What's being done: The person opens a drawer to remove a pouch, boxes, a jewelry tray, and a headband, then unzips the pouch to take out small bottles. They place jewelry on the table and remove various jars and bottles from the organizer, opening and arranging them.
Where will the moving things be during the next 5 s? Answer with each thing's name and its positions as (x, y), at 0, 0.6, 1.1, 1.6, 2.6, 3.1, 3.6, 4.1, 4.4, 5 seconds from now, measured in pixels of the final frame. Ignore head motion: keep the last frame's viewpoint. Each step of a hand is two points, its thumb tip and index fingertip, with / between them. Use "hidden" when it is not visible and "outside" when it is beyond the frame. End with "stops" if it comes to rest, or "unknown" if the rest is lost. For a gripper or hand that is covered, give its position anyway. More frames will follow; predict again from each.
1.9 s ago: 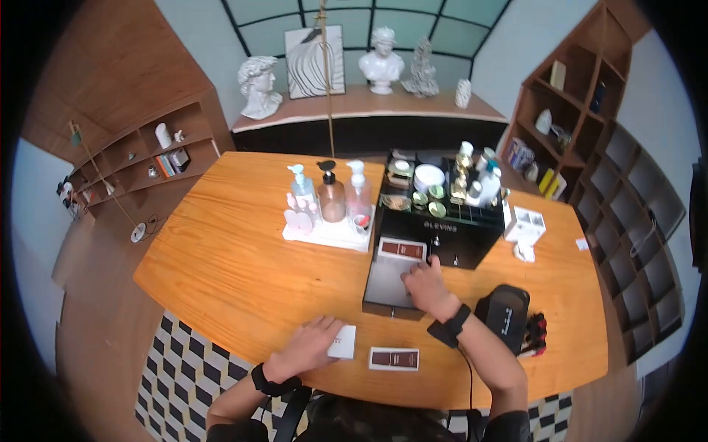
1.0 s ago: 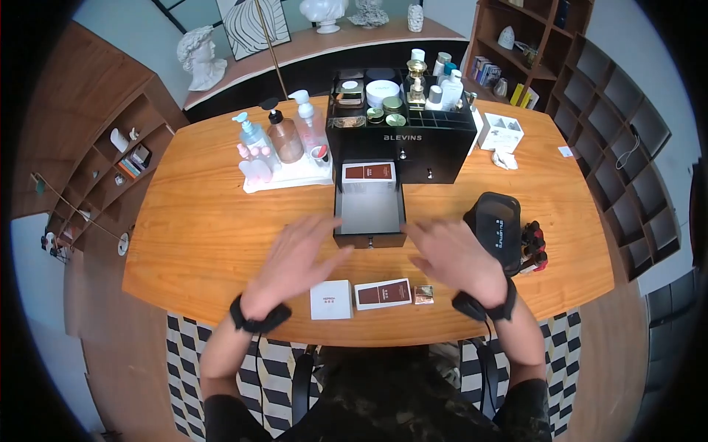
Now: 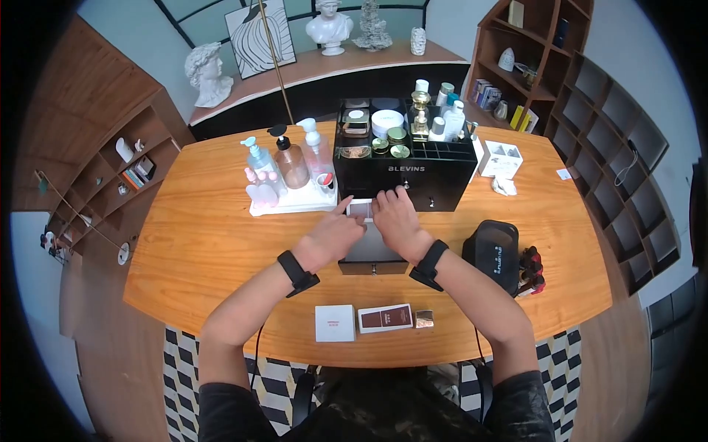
white square box: (335, 324) (335, 324) (335, 324) (335, 324) (335, 324) (335, 324) (344, 318) (338, 250) (352, 217) (357, 215)
smaller brown and white carton: (385, 318) (385, 318) (385, 318) (385, 318) (385, 318) (385, 318) (383, 314) (409, 234) stops
larger brown and white carton: (365, 209) (365, 218) (422, 274) (442, 285) (409, 237) (399, 208) stops
small gold-capped bottle: (424, 319) (424, 319) (424, 319) (424, 319) (424, 319) (424, 319) (423, 320) (423, 321) (419, 319) (415, 255)
small black drawer: (372, 243) (372, 243) (372, 243) (377, 213) (366, 198) (366, 198) (366, 198) (366, 198) (366, 198) hidden
left hand: (343, 239)/(360, 227) (368, 260)/(377, 251) (378, 296)/(385, 277) (380, 249)/(382, 234) (381, 267)/(385, 253) (381, 256)/(389, 226) (349, 337)/(349, 295) (331, 270)/(336, 228) (346, 234)/(351, 203) (350, 232)/(356, 210)
right hand: (387, 222)/(379, 202) (385, 230)/(379, 209) (443, 283)/(444, 262) (457, 295)/(459, 280) (421, 273)/(428, 264) (413, 256)/(418, 232) (411, 314)/(401, 296) (424, 318)/(428, 286) (423, 324)/(424, 309) (414, 262)/(417, 247)

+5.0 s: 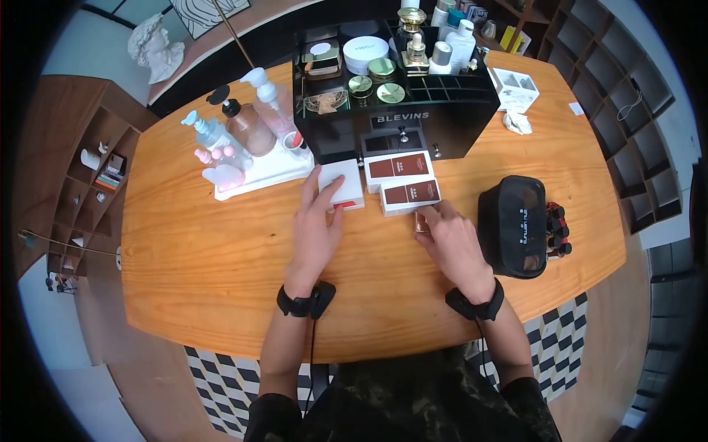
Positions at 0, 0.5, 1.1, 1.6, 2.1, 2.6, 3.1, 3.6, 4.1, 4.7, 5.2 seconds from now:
smaller brown and white carton: (410, 197) (410, 197) (401, 198) (401, 200) (396, 202) (396, 202) (396, 202) hidden hidden hidden hidden
wide black drawer: (403, 134) (403, 134) (403, 134) (403, 134) (402, 133) (398, 131) (398, 135) (413, 178) (405, 183) stops
dark red headband: hidden hidden hidden hidden hidden hidden (443, 196) (443, 196) (443, 196) (434, 182) (455, 182)
gold ring-shaped hair clip: hidden hidden hidden hidden hidden hidden hidden (425, 186) (425, 186) (435, 183) (444, 181)
crystal flower hair clip: hidden hidden hidden hidden hidden hidden hidden (497, 206) (491, 196) (518, 203) (541, 209)
left hand: (338, 207)/(340, 178) (336, 207)/(340, 177) (335, 207)/(341, 178) (344, 213)/(341, 180) (368, 183)/(359, 179) (362, 185)/(349, 189) (385, 226)/(381, 224) (398, 256)/(402, 244) (415, 233)/(419, 208) (421, 227)/(433, 196) (444, 220)/(448, 203)
right hand: (424, 236)/(426, 219) (428, 232)/(431, 202) (416, 234)/(425, 202) (416, 235)/(428, 198) (395, 175)/(401, 154) (395, 166)/(403, 145) (401, 178)/(405, 166) (412, 267)/(419, 257) (483, 211)/(493, 205) (493, 192)/(497, 193) (564, 226)/(562, 223)

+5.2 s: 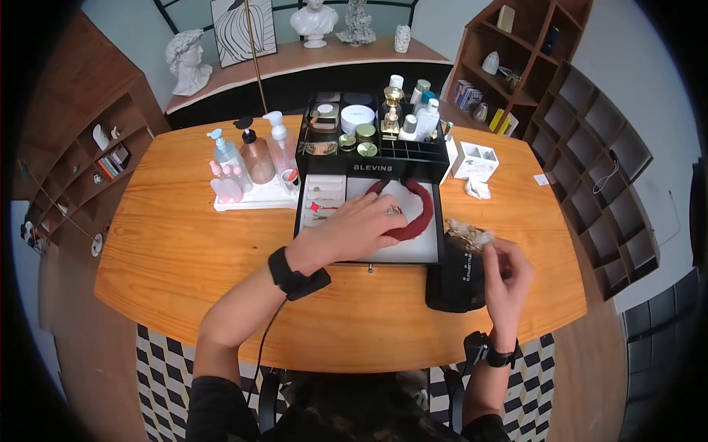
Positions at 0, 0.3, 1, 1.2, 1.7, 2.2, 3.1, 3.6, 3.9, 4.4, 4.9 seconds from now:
dark red headband: (400, 212) (394, 302) (371, 309) (370, 308) (374, 300) (384, 294) (362, 293) stops
gold ring-shaped hair clip: (393, 211) (385, 324) (372, 327) (370, 323) (366, 315) (371, 298) (365, 297) stops
crystal flower hair clip: (468, 234) (510, 292) (380, 300) (377, 294) (379, 293) (392, 288) hidden hidden hidden (385, 291) (385, 291)
black jewelry tray with gray rolls: (322, 210) (322, 210) (322, 210) (322, 210) (322, 210) (322, 210) (322, 210) (303, 215) (298, 216) (292, 215) (294, 245)
left hand: (390, 242)/(395, 230) (363, 343)/(379, 334) (359, 344)/(376, 329) (361, 345)/(372, 328) (348, 331)/(351, 313) (350, 306)/(354, 291) (310, 256)/(308, 255) (284, 270)/(279, 269) (295, 276)/(290, 271) (301, 286)/(300, 280) (296, 268)/(334, 273)
right hand: (488, 247)/(488, 246) (519, 301)/(519, 297) (393, 319)/(390, 308) (389, 323)/(385, 312) (378, 339)/(385, 322) (373, 323)/(380, 316) (376, 277)/(384, 277) (337, 236)/(352, 249) (340, 237)/(353, 250) (343, 235)/(353, 248) (348, 277)/(359, 288)

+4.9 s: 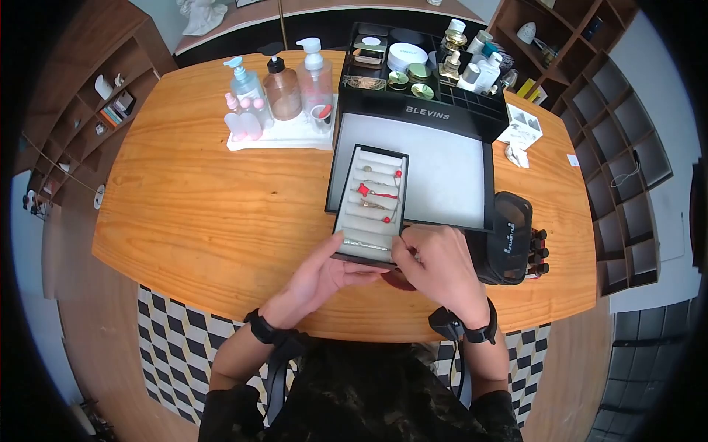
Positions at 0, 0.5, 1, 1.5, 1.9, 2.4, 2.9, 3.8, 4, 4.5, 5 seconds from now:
wide black drawer: (413, 172) (413, 172) (410, 169) (413, 156) (418, 127) stops
dark red headband: (398, 277) (398, 277) (398, 277) (398, 277) (398, 277) (398, 277) (411, 247) stops
crystal flower hair clip: (425, 255) (425, 255) (425, 255) (425, 255) (425, 255) (425, 255) (431, 242) (424, 247) stops
black jewelry tray with gray rolls: (372, 206) (341, 275) (337, 285) (330, 271) (331, 265) (331, 261) (335, 238) (325, 232) stops
thin chain with red beads: (395, 198) (395, 198) (395, 198) (395, 198) (395, 198) (395, 198) (395, 198) (337, 219) (336, 214) (343, 199) (355, 174)
left hand: (335, 225)/(376, 231) (314, 337)/(323, 297) (323, 330)/(331, 303) (318, 312)/(311, 278) (322, 315)/(295, 259) (324, 316)/(298, 252) (335, 287)/(314, 223) (318, 280)/(303, 220) (311, 282)/(300, 223) (312, 289)/(310, 229) (310, 287)/(304, 227)
right hand: (400, 241)/(409, 253) (414, 252)/(417, 251) (411, 246)/(417, 240) (415, 216)/(421, 192) (405, 165)/(426, 134) (393, 237)/(399, 212) (388, 271)/(388, 245) (350, 260)/(353, 253) (343, 255)/(338, 246) (366, 204)/(364, 199) (375, 157)/(374, 151)

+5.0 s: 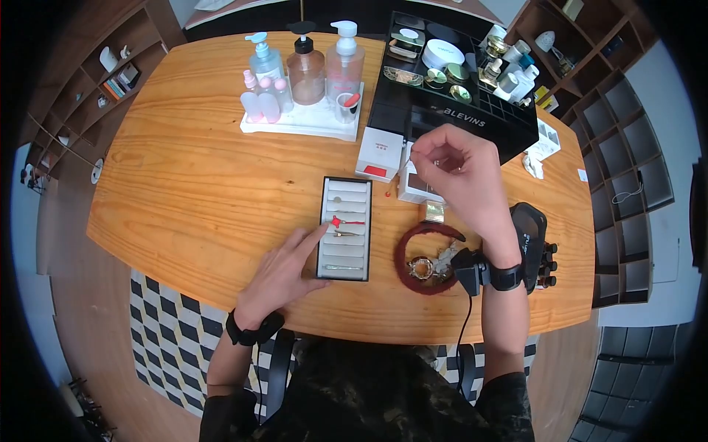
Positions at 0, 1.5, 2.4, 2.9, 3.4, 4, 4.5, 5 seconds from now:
thin chain with red beads: (398, 177) (380, 244) (381, 235) stops
slim gold hair clip: (346, 234) (346, 234) (349, 233) (378, 259) (387, 217) (383, 214) (388, 217) (392, 216)
red charm bracelet: (338, 222) (338, 222) (338, 222) (338, 222) (341, 222) (340, 224) (346, 234) (370, 271)
left hand: (326, 287)/(325, 223) (323, 253)/(321, 224) (338, 236)/(334, 232) (365, 262)/(360, 254) (336, 228)/(331, 219) (334, 231)/(333, 221) (344, 240)/(344, 231) (370, 281)/(372, 263)
right hand: (419, 160)/(418, 154) (392, 231)/(392, 226) (387, 276)/(389, 270) (393, 264)/(395, 260) (400, 225)/(404, 228) (386, 217)/(389, 214) (397, 224)/(399, 217) (373, 289)/(377, 272)

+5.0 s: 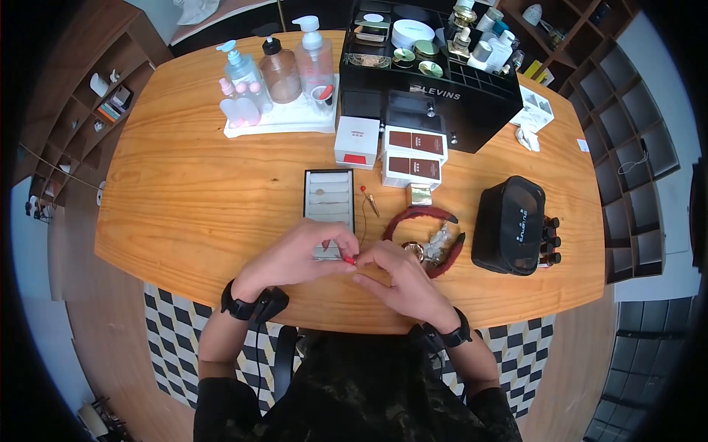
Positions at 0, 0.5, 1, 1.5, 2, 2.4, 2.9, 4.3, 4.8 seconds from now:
red charm bracelet: (350, 260) (373, 254) (375, 253) (380, 259) (381, 256) (374, 241) (374, 241) (376, 254) (372, 246)
left hand: (351, 270)/(351, 252) (372, 263)/(373, 246) (370, 242)/(371, 238) (368, 251)/(373, 246) (374, 251)/(376, 250) (366, 236)/(363, 234) (365, 236)/(364, 233) (367, 247)/(365, 245) (361, 236)/(361, 237)
right hand: (356, 278)/(358, 260) (375, 264)/(380, 251) (381, 270)/(388, 268) (383, 278)/(388, 270) (374, 287)/(383, 262) (374, 293)/(384, 268) (380, 297)/(389, 272) (382, 282)/(382, 276) (379, 283)/(374, 269)

